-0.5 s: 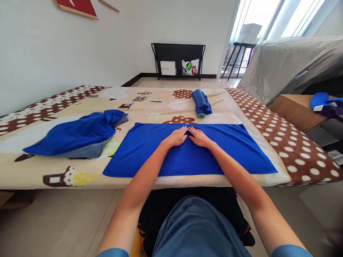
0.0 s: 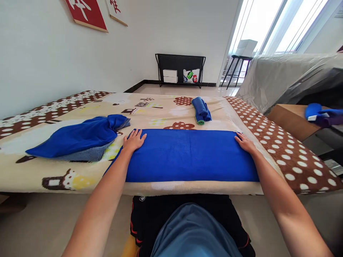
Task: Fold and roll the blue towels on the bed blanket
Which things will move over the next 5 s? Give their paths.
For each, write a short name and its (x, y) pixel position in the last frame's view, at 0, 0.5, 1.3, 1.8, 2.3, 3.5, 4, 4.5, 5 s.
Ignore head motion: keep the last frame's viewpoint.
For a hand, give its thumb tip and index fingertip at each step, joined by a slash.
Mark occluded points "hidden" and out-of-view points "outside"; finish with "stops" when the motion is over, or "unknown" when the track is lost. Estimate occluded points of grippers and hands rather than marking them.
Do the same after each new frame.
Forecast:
right hand: (234, 137)/(235, 133) (235, 137)/(236, 133) (235, 137)/(236, 133) (235, 137)/(236, 133) (192, 138)/(190, 133) (217, 137)/(216, 132) (239, 151)/(237, 142) (256, 167)/(252, 158) (194, 163)/(188, 153)

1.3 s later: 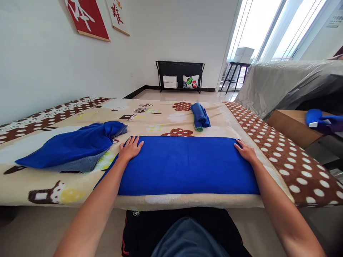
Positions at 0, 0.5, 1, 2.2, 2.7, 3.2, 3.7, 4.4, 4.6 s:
right hand: (235, 144)/(236, 140) (235, 144)/(236, 140) (190, 146)/(188, 140) (216, 145)/(215, 139) (239, 160)/(236, 150) (258, 178)/(254, 168) (192, 175)/(185, 163) (260, 183)/(256, 170) (264, 185)/(259, 173)

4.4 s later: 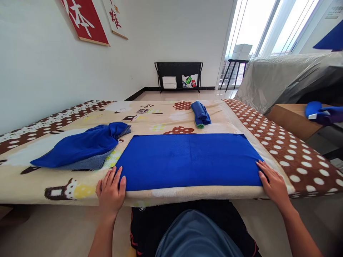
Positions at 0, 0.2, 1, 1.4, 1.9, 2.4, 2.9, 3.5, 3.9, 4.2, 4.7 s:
left hand: (123, 179)/(122, 167) (122, 179)/(122, 167) (184, 169)/(186, 156) (188, 147)/(190, 140) (190, 142)/(190, 136) (171, 140)/(169, 134) (147, 140)/(143, 136) unknown
right hand: (261, 174)/(256, 163) (264, 176)/(259, 165) (205, 167)/(199, 158) (192, 149)/(188, 142) (192, 141)/(189, 136) (205, 139)/(203, 135) (233, 139)/(230, 135) (237, 138)/(238, 135) stops

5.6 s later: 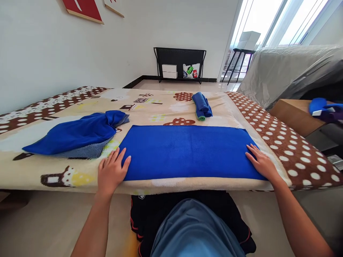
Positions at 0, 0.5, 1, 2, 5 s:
blue towel: (191, 151) (191, 151) (191, 151) (191, 151) (177, 92)
left hand: (131, 159)/(128, 149) (113, 172)/(113, 159) (131, 172)/(131, 159) (191, 127)/(193, 127) (110, 23)/(105, 27)
right hand: (247, 154)/(246, 146) (267, 174)/(264, 161) (257, 173)/(254, 161) (207, 190)/(204, 178) (243, 49)/(249, 48)

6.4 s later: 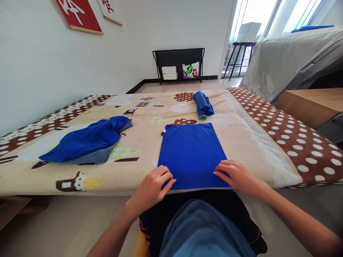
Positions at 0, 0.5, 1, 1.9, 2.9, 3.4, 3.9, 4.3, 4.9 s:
left hand: (173, 181)/(173, 181) (164, 177)/(167, 164) (185, 135)/(186, 129) (189, 165)/(190, 155) (155, 188)/(160, 186) (156, 180)/(154, 180) (163, 186)/(164, 182) (168, 183)/(172, 181) (182, 181)/(181, 178)
right hand: (216, 175)/(214, 176) (216, 176)/(213, 163) (190, 140)/(188, 133) (197, 169)/(192, 158) (236, 182)/(232, 180) (233, 175)/(235, 172) (232, 181)/(228, 176) (227, 178)/(227, 176) (192, 200)/(182, 189)

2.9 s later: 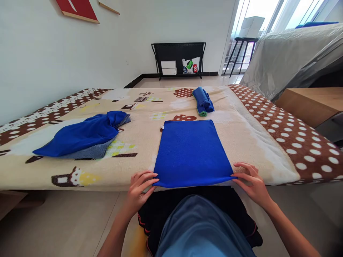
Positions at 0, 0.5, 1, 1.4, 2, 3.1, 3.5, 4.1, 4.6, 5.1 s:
left hand: (154, 184)/(159, 181) (155, 175)/(153, 176) (162, 182)/(163, 178) (167, 179)/(171, 177) (181, 177)/(180, 174) (156, 174)/(159, 171) (156, 174)/(157, 173) (154, 173)/(154, 172) (169, 167)/(175, 162) (175, 174)/(183, 166)
right hand: (235, 178)/(232, 177) (233, 172)/(234, 169) (231, 178)/(227, 172) (226, 174)/(226, 173) (191, 195)/(181, 185) (231, 168)/(229, 168) (234, 172)/(230, 168) (232, 170)/(229, 169) (217, 167)/(210, 162) (213, 171)/(205, 163)

